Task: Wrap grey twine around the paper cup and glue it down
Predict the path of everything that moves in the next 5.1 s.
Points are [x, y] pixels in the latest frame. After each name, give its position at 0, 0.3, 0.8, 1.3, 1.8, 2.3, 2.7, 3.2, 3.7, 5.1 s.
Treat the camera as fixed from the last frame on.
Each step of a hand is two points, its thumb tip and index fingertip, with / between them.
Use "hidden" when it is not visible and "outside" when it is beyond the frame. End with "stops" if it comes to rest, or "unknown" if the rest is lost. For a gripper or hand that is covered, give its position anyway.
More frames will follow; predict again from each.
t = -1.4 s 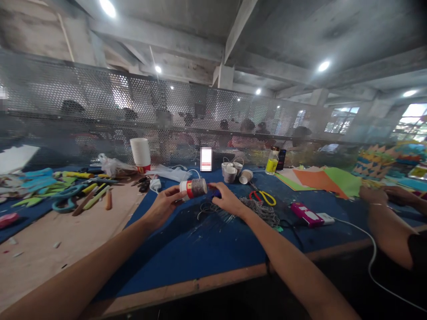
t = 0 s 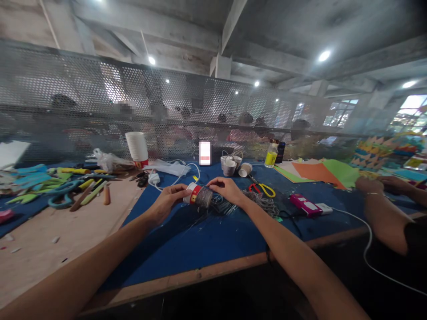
twine-wrapped paper cup: [199, 195] [195, 188] [189, 182] stops
blue hot glue gun: [215, 186] [215, 186] [215, 186] [218, 186] [225, 169] [210, 179] [211, 180] [210, 182] stops
grey twine: [220, 203] [213, 201] [209, 201] stops
left hand: [194, 192]/[191, 194] [191, 187]/[190, 189] [186, 184]/[184, 185] stops
right hand: [210, 187]/[207, 187] [208, 187]/[206, 187] [220, 179]/[218, 178] [222, 191]/[224, 186] [220, 174]/[222, 171] [206, 187]/[208, 188] [205, 187]/[208, 187] [205, 189]/[209, 189] [205, 190]/[209, 190] [205, 189]/[214, 191]

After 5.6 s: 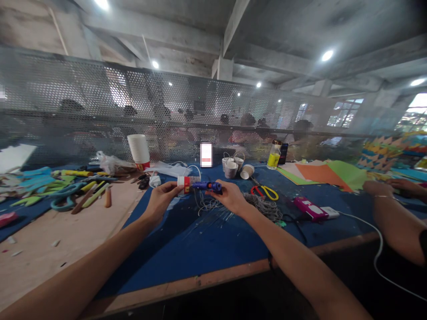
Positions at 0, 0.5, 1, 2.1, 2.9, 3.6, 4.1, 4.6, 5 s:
twine-wrapped paper cup: [188, 184] [189, 185] [190, 185] [191, 186] [191, 186] [189, 186] [190, 186] [190, 185] [195, 190]
blue hot glue gun: [210, 187] [211, 186] [211, 185] [213, 183] [213, 184] [219, 180] [218, 187] [220, 187] hidden
left hand: [186, 185]/[184, 186] [187, 186]/[185, 187] [188, 187]/[186, 188] [189, 188]/[188, 189] [188, 187]/[187, 188] [185, 185]/[184, 186] [186, 186]/[185, 187] [186, 186]/[185, 186] [192, 191]/[191, 193]
right hand: [206, 191]/[216, 193] [207, 190]/[217, 192] [209, 189]/[217, 191] [210, 187]/[217, 189] [209, 189]/[216, 190] [223, 188]/[224, 180] [221, 191]/[222, 185] [196, 202]/[198, 199] [205, 188]/[205, 190]

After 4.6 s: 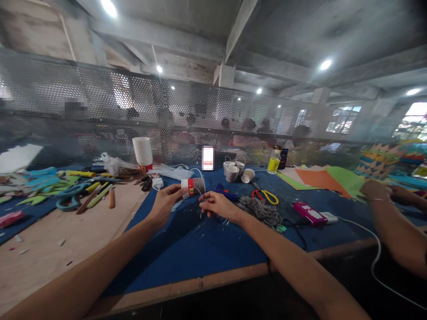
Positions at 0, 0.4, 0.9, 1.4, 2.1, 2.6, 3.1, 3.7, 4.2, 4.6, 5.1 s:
twine-wrapped paper cup: [193, 188] [198, 193] [204, 201] stops
grey twine: [205, 205] [211, 209] [218, 210] [220, 210] [221, 209] stops
left hand: [189, 188]/[188, 189] [195, 193]/[193, 195] [201, 199]/[199, 203] stops
right hand: [199, 204]/[200, 202] [208, 191]/[208, 193] [209, 189]/[209, 191] [210, 188]/[211, 191] [211, 187]/[212, 191] [210, 188]/[212, 191] [210, 189]/[212, 192] [210, 191]/[212, 193] [212, 189]/[213, 191] [211, 191]/[212, 193] [210, 193]/[211, 196]

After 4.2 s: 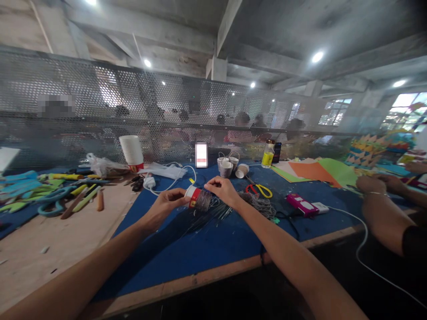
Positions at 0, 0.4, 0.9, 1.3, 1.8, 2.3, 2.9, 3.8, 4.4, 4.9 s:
twine-wrapped paper cup: [197, 198] [198, 200] [198, 200] [193, 189] [191, 192] [194, 198] [196, 202] [197, 203] [196, 200] [190, 196]
grey twine: [216, 206] [217, 207] [218, 207] [206, 204] [207, 204] [212, 204] [216, 209] [216, 210] [216, 207] [211, 201]
left hand: [192, 198]/[192, 200] [193, 199]/[192, 201] [193, 199]/[193, 201] [188, 192]/[188, 192] [187, 192]/[186, 193] [190, 196]/[190, 198] [193, 199]/[191, 202] [192, 200]/[192, 202] [190, 198]/[189, 201] [185, 191]/[185, 197]

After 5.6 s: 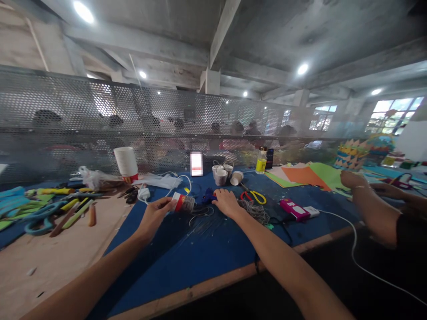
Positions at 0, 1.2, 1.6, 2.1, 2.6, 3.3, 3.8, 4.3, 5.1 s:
twine-wrapped paper cup: [183, 203] [178, 194] [178, 193] [177, 193] [177, 194] stops
blue hot glue gun: [209, 197] [200, 192] [198, 194] [198, 196] [198, 196] [199, 195] [199, 195] [201, 193] [203, 191]
left hand: [178, 200]/[178, 205] [173, 196]/[174, 196] stops
right hand: [213, 201]/[215, 195] [196, 200]/[198, 198] [195, 202]/[197, 199] [195, 203]/[200, 202] [195, 202]/[203, 203] [196, 202]/[203, 202] [196, 201]/[201, 200] [197, 200]/[203, 199] [199, 196]/[205, 194]

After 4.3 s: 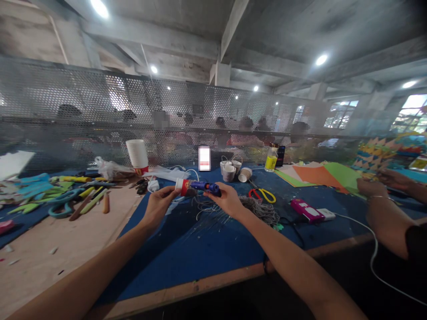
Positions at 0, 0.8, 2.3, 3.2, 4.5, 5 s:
twine-wrapped paper cup: [186, 188] [187, 188] [193, 192] [202, 204] stops
grey twine: [207, 208] [207, 208] [207, 207] [218, 210] [214, 207] [215, 207]
left hand: [183, 189]/[183, 190] [182, 189]/[183, 189] [188, 193]/[189, 194] [198, 203]/[196, 209] [194, 199]/[193, 203] [195, 201]/[194, 206]
right hand: [205, 194]/[210, 194] [206, 190]/[212, 189] [203, 196]/[206, 197] [206, 188]/[207, 192] [211, 187]/[212, 191] [210, 186]/[211, 191]

